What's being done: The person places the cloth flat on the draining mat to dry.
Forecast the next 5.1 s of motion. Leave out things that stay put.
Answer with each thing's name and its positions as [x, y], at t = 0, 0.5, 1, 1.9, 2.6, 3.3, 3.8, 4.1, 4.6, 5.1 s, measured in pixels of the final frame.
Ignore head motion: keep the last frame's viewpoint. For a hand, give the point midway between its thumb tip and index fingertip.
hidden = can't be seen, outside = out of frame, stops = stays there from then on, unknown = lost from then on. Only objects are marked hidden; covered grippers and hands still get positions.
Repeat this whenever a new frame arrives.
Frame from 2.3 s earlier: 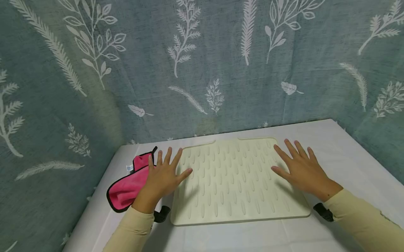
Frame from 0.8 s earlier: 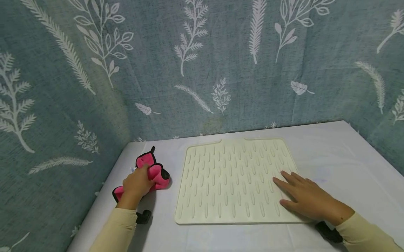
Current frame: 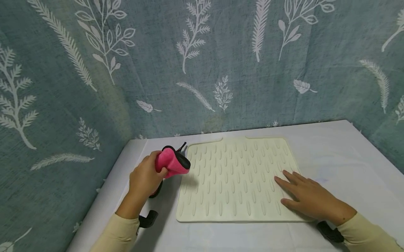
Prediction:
pink cloth with black trim: [170, 164] [189, 161] [211, 167] [241, 177] [235, 170] [224, 162] [224, 162] [223, 162] [221, 162] [218, 163]
left hand: [158, 159] [176, 158] [197, 161] [227, 168] [225, 158] [212, 152] [210, 151] [207, 154] [208, 176] [212, 186]

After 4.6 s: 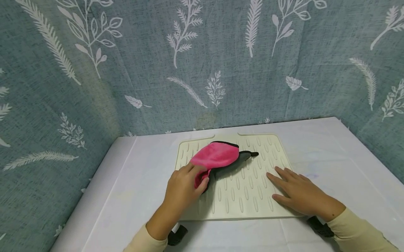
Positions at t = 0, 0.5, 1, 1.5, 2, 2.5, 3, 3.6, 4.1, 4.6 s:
pink cloth with black trim: [214, 160] [211, 161] [211, 162] [211, 165] [211, 165] [211, 165] [211, 165] [212, 164] [217, 165] [222, 167]
left hand: [201, 174] [205, 184] [206, 190] [209, 199] [210, 201] stops

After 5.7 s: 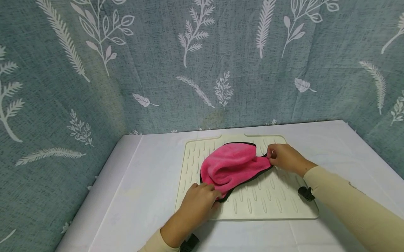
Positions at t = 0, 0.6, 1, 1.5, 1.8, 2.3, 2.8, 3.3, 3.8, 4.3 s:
pink cloth with black trim: [231, 168] [234, 171] [239, 173] [241, 178] [242, 180] stops
left hand: [213, 199] [205, 199] [201, 197] [197, 197] [199, 199] [202, 200] [202, 199] [216, 172] [233, 154] [234, 159]
right hand: [264, 159] [270, 160] [277, 167] [282, 186] [282, 195] [278, 190] [263, 202] stops

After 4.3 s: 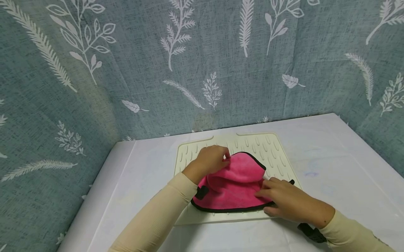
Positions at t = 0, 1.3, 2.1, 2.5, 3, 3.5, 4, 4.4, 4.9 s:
pink cloth with black trim: [232, 182] [230, 177] [224, 172] [225, 175] [225, 175] [225, 174] [225, 172] [225, 175] [227, 177]
left hand: [224, 160] [215, 150] [191, 146] [193, 149] [195, 163] [200, 205] [194, 203] [189, 209] [194, 212]
right hand: [253, 202] [253, 201] [253, 202] [252, 201] [253, 201] [256, 199] [259, 196] [263, 199] [268, 202]

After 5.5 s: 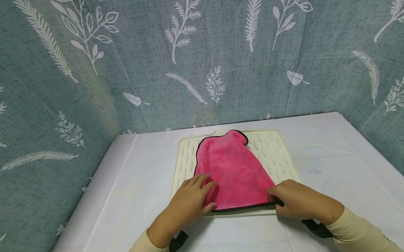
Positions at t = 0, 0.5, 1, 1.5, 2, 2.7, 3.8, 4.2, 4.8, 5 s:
right hand: [270, 205] [264, 207] [260, 168] [244, 143] [243, 142] [251, 125] [261, 131] [264, 130] [262, 133] [258, 143]

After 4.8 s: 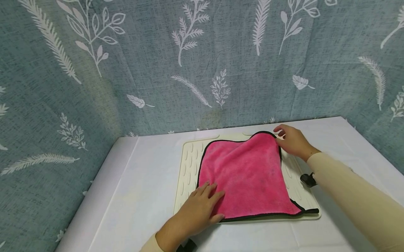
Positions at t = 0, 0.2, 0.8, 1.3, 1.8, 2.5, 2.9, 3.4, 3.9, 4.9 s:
left hand: [219, 203] [219, 203] [219, 203] [220, 203] [213, 160] [209, 145] [209, 143] [202, 136] [195, 141] [208, 160]
right hand: [268, 136] [264, 147] [252, 196] [252, 213] stops

